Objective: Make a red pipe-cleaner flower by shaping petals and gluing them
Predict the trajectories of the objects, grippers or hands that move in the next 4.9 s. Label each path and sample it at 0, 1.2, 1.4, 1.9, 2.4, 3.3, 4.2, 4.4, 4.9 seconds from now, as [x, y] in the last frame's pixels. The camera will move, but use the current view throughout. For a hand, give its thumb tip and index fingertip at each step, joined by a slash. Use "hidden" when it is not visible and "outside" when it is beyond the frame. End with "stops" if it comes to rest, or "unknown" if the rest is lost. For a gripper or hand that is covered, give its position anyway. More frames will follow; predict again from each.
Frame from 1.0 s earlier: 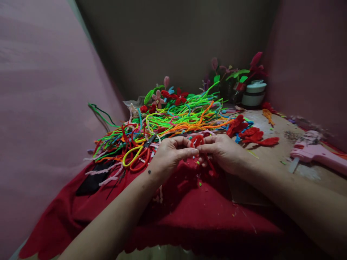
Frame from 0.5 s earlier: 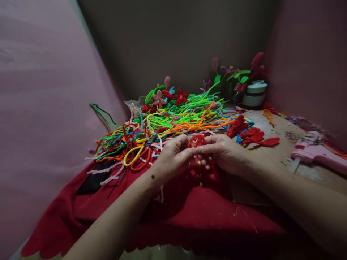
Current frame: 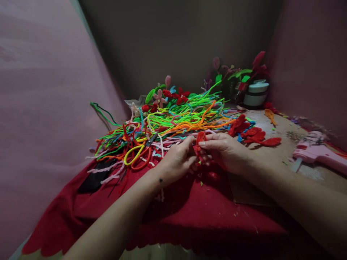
red pipe-cleaner petal: [201, 142] [201, 139] [202, 139] [200, 140] [201, 139] [206, 138] [198, 132] [197, 135] [191, 132]
left hand: [197, 158]/[201, 147] [188, 137]/[186, 145] [194, 143]/[190, 149] [199, 145]/[194, 144] [195, 151]/[195, 151] [197, 145]/[192, 149] [192, 139]/[190, 141] [192, 140]/[191, 142] [192, 143]/[189, 145]
right hand: [199, 145]/[201, 147] [199, 145]/[204, 150] [198, 144]/[204, 149] [196, 145]/[202, 153] [197, 146]/[204, 154] [201, 142]/[208, 148] [194, 146]/[201, 153] [193, 153]/[196, 156] [201, 134]/[206, 136]

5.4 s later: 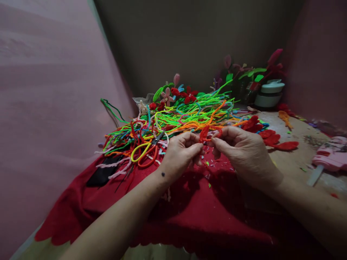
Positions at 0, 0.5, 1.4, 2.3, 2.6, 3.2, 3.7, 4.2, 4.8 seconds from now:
red pipe-cleaner petal: [205, 134] [206, 135] [207, 136] [209, 138] [207, 139] [209, 132] [212, 137] [207, 136] [209, 137]
left hand: [207, 145]/[204, 146] [204, 148]/[206, 143] [210, 146]/[207, 143] [210, 146]/[209, 143] [208, 147]/[205, 143] [210, 142]/[207, 142] [211, 147]/[207, 149] [204, 143]/[202, 145] [211, 148]/[215, 146]
right hand: [212, 140]/[214, 143] [211, 138]/[215, 143] [208, 140]/[211, 145] [208, 144]/[213, 148] [207, 144]/[214, 149] [210, 140]/[213, 144] [210, 147]/[212, 150] [208, 147]/[213, 147] [208, 149]/[213, 150]

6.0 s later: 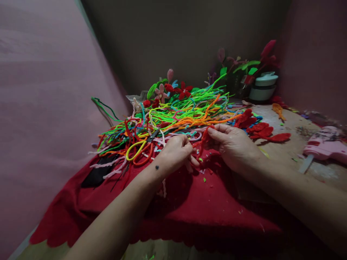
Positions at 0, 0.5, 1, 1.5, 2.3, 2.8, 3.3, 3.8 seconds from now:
red pipe-cleaner petal: [204, 137] [204, 137] [198, 134] [196, 139] [196, 144] [195, 143] [198, 147] [196, 149]
left hand: [194, 152]/[194, 149] [203, 144]/[201, 141] [202, 143]/[199, 137] [200, 140]/[203, 135] [198, 139]/[198, 143] [196, 135]/[193, 145] [200, 144]/[200, 140] [198, 144]/[198, 146]
right hand: [205, 129]/[207, 135] [203, 131]/[206, 137] [198, 141]/[202, 147] [194, 150]/[201, 162] [194, 151]/[199, 162] [196, 147]/[198, 151] [201, 150]/[203, 157] [196, 155]/[202, 163]

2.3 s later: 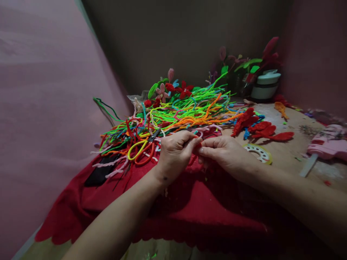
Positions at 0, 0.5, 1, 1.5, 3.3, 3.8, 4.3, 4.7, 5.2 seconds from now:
red pipe-cleaner petal: [197, 144] [196, 143] [199, 147] [197, 149] [206, 123] [214, 113] [215, 115] [216, 116] [220, 112]
left hand: [199, 139]/[199, 142] [198, 135]/[194, 144] [202, 143]/[202, 139] [199, 143]/[199, 145] [192, 140]/[196, 143] [220, 135]/[215, 142] [221, 138]/[212, 141] [221, 134]/[219, 142] [215, 133]/[210, 140]
right hand: [195, 150]/[201, 162] [197, 147]/[200, 151] [202, 150]/[204, 156] [197, 154]/[203, 162] [200, 128]/[207, 136] [207, 118]/[213, 125] [209, 122]/[216, 129] [209, 123]/[215, 128] [214, 116]/[219, 125]

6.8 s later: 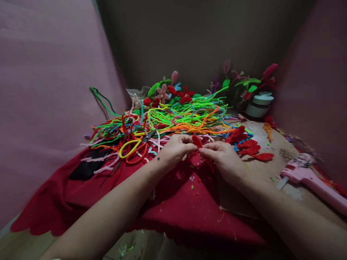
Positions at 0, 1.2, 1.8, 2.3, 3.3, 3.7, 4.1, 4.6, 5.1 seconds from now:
red pipe-cleaner petal: [197, 142] [207, 141] [215, 146] [212, 147] [200, 138] [198, 139] [199, 147] stops
left hand: [199, 149]/[201, 149] [203, 147]/[202, 147] [207, 154]/[208, 150] [204, 155]/[205, 153] [200, 141]/[202, 140] [202, 139]/[199, 148] [200, 137]/[199, 147] [200, 146]/[201, 148] [200, 141]/[198, 148]
right hand: [198, 150]/[198, 157] [202, 148]/[202, 150] [202, 153]/[205, 150] [203, 154]/[202, 150] [201, 144]/[204, 148] [198, 148]/[200, 154] [200, 146]/[199, 156] [199, 154]/[209, 163] [195, 150]/[207, 162]

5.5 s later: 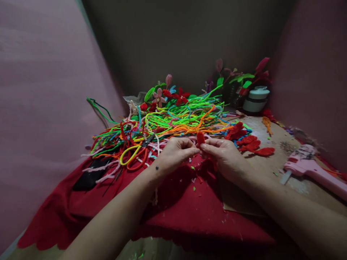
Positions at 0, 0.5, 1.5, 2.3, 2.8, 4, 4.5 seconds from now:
red pipe-cleaner petal: [201, 139] [204, 140] [208, 141] [209, 143] [209, 144] [210, 142] [212, 142]
left hand: [203, 150]/[196, 156] [198, 148]/[197, 151] [199, 149]/[203, 146] [201, 148]/[195, 153] [202, 156]/[200, 156] [201, 152]/[200, 160] [200, 152]/[196, 160]
right hand: [200, 146]/[201, 150] [200, 146]/[202, 151] [202, 146]/[201, 149] [202, 144]/[199, 143] [204, 150]/[211, 152] [200, 147]/[200, 150] [204, 143]/[204, 148]

